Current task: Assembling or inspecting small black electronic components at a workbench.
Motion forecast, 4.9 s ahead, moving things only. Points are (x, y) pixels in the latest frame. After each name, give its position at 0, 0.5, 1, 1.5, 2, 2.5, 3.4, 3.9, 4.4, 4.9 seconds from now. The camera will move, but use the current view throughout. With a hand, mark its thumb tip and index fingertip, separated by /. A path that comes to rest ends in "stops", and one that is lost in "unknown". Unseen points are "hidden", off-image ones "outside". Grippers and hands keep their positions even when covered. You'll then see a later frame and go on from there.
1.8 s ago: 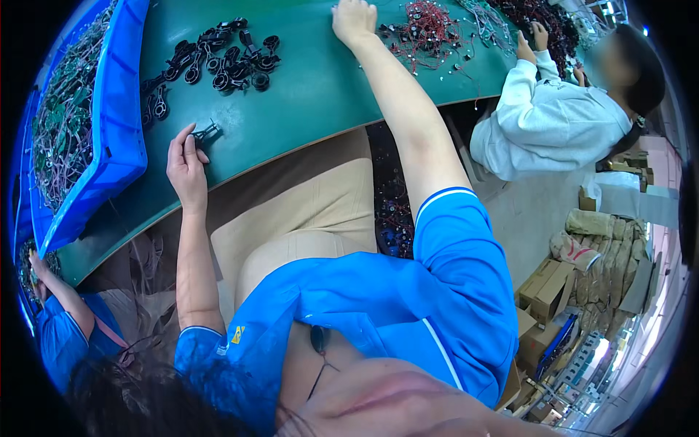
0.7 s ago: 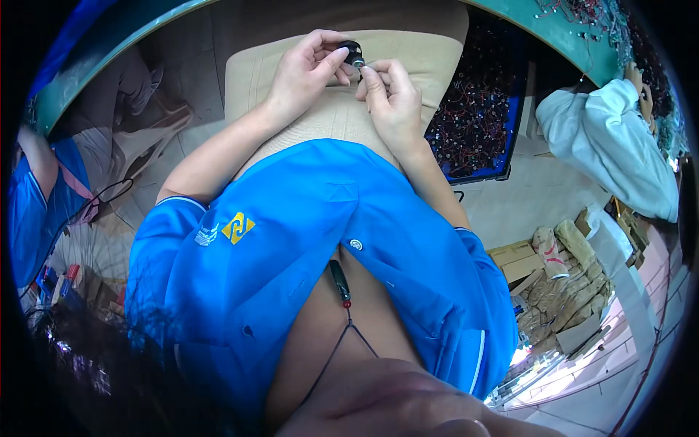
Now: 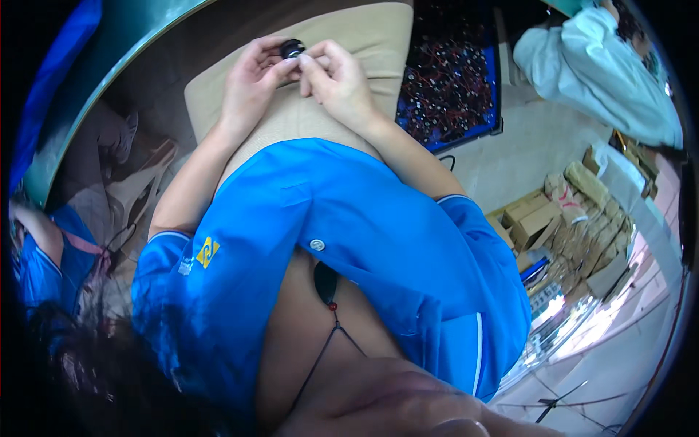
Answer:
black plastic housing: (292, 48) (290, 50) (355, 44) hidden hidden hidden hidden hidden hidden hidden
small round component with red wire: (297, 55) (295, 55) (358, 47) hidden hidden hidden hidden hidden hidden hidden
black plastic housing: hidden hidden hidden hidden hidden (268, 47) (295, 42) stops
left hand: (290, 60)/(291, 41) (291, 60)/(289, 46) (313, 52)/(319, 33) unknown
right hand: (304, 62)/(301, 65) (305, 67)/(309, 68) (370, 56)/(373, 51) (447, 28)/(447, 29) outside outside (309, 57)/(307, 55) (307, 59)/(304, 58) (307, 64)/(307, 62) (305, 66)/(305, 64)

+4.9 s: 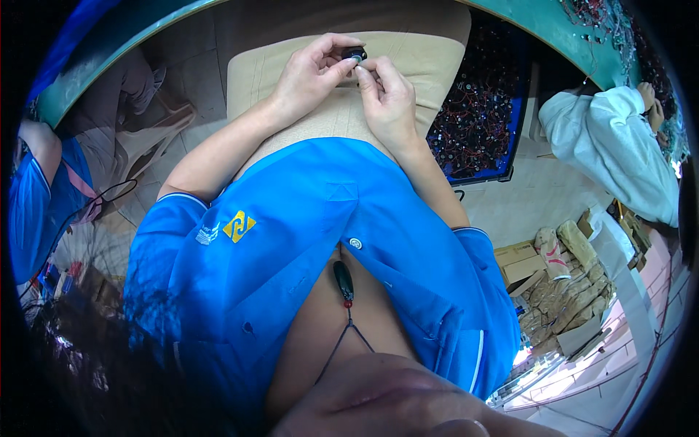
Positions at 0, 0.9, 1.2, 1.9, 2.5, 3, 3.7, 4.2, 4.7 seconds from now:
black plastic housing: (353, 52) (348, 59) (351, 55) (333, 61) (347, 56) (343, 57) (356, 58) hidden hidden
left hand: (351, 65)/(360, 44) (347, 69)/(353, 52) (347, 63)/(355, 53) (322, 54)/(332, 51) (341, 62)/(347, 52) (344, 69)/(345, 53) (357, 64)/(363, 48) outside outside
right hand: (360, 74)/(360, 73) (358, 76)/(366, 77) (358, 76)/(363, 77) (355, 85)/(359, 85) (355, 76)/(355, 77) (355, 74)/(360, 72) (365, 74)/(369, 76) (499, 85)/(504, 83) outside

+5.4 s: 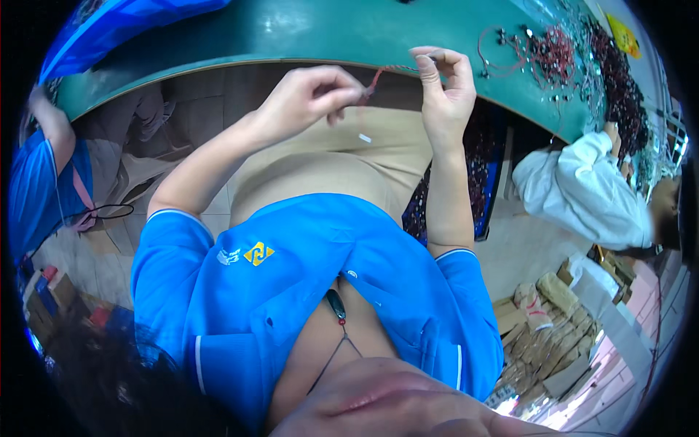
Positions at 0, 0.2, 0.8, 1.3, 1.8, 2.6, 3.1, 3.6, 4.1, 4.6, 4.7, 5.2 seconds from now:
black plastic housing: hidden (340, 137) (353, 160) hidden hidden hidden (351, 139) hidden hidden hidden hidden hidden
small round component with red wire: (424, 61) (375, 111) (362, 169) hidden hidden hidden (354, 145) hidden hidden hidden hidden hidden
black plastic housing: hidden hidden hidden hidden hidden hidden hidden hidden outside (352, 125) (350, 135) (356, 120)
left hand: (352, 92)/(356, 93) (336, 142)/(341, 140) (331, 152)/(344, 146) (325, 149)/(338, 137) (333, 152)/(342, 136) (335, 164)/(344, 151) (347, 149)/(355, 136) outside outside (344, 129)/(358, 115) (343, 138)/(358, 125) (347, 120)/(361, 110)
right hand: (419, 60)/(428, 54) (380, 113)/(375, 102) (362, 153)/(360, 146) (358, 157)/(359, 153) (353, 155)/(351, 158) (350, 160)/(350, 159) (358, 155)/(362, 159) (462, 164)/(465, 161) (508, 86)/(509, 80) (493, 24)/(499, 32) (493, 22)/(497, 28) (423, 53)/(410, 49)

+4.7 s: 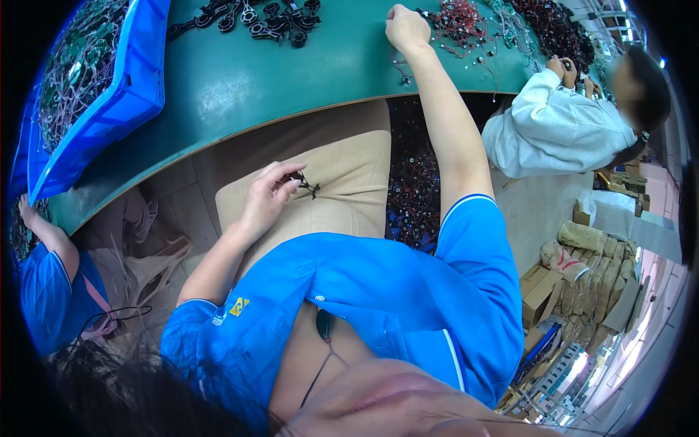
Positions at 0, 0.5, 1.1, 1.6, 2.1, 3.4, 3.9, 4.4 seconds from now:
black plastic housing: (299, 179) (300, 164) (302, 174) (301, 177) (298, 181) hidden hidden hidden
small round component with red wire: hidden (306, 88) (307, 182) (306, 181) (303, 185) hidden hidden hidden
black plastic housing: hidden hidden hidden hidden hidden hidden (287, 49) (299, 174)
small round component with red wire: hidden (405, 70) (405, 70) (405, 70) (405, 70) (405, 70) (404, 67) (336, 87)
left hand: (294, 184)/(302, 167) (292, 167)/(301, 153) (294, 176)/(301, 164) (299, 185)/(302, 169) (301, 191)/(299, 174) (288, 49)/(295, 38) (291, 70)/(296, 47) (295, 175)/(299, 164)
right hand: (388, 17)/(395, 22) (318, 84)/(307, 85) (313, 189)/(313, 191) (311, 191)/(312, 192) (308, 195)/(310, 196) (420, 133)/(423, 126) (404, 67)/(409, 60) (335, 86)/(344, 81)

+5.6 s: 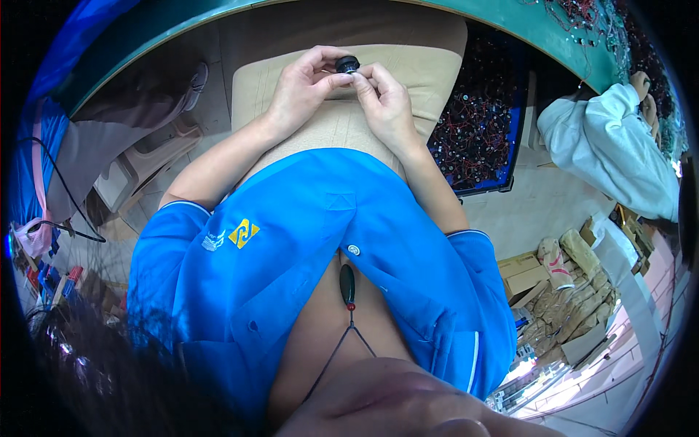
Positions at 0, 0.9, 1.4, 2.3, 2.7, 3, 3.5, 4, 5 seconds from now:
black plastic housing: hidden hidden hidden (331, 55) (352, 96) (352, 92) (339, 42) (354, 52) (352, 59)
small round component with red wire: hidden hidden hidden hidden hidden hidden (355, 42) (360, 59) (356, 64)
left hand: (346, 77)/(349, 53) (348, 70)/(352, 54) outside (312, 51)/(325, 44) (351, 97)/(360, 90) (344, 86)/(355, 75) (329, 43)/(340, 25) (352, 64)/(360, 44) (346, 64)/(358, 50)
right hand: (356, 79)/(357, 84) (359, 78)/(361, 87) (513, 105)/(521, 107) outside unknown

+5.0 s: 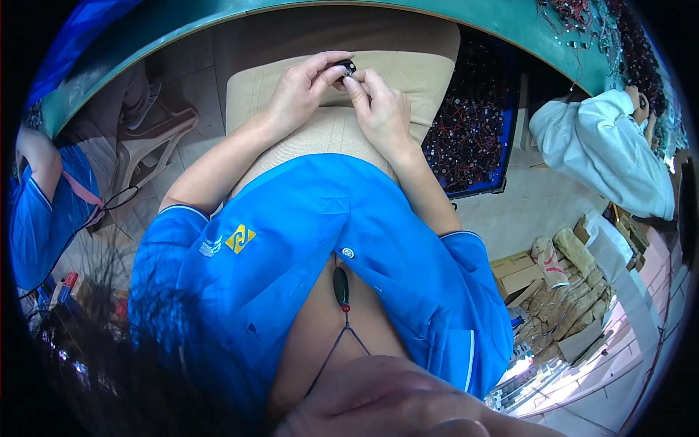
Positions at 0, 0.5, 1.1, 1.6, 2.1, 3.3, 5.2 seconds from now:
black plastic housing: (344, 67) (341, 71) (341, 70) (336, 71) (367, 67) hidden hidden
small round component with red wire: (347, 72) (343, 77) (347, 76) (340, 76) (371, 74) hidden hidden
black plastic housing: hidden hidden hidden hidden hidden outside (346, 39)
small round component with red wire: hidden hidden hidden hidden hidden outside (353, 46)
left hand: (338, 72)/(350, 57) (334, 70)/(346, 59) (340, 80)/(347, 61) (334, 78)/(342, 63) (350, 56)/(358, 41) outside (336, 38)/(349, 23)
right hand: (351, 83)/(354, 85) (349, 87)/(349, 90) (350, 89)/(352, 90) (347, 87)/(353, 87) (383, 84)/(385, 86) outside (359, 56)/(359, 58)

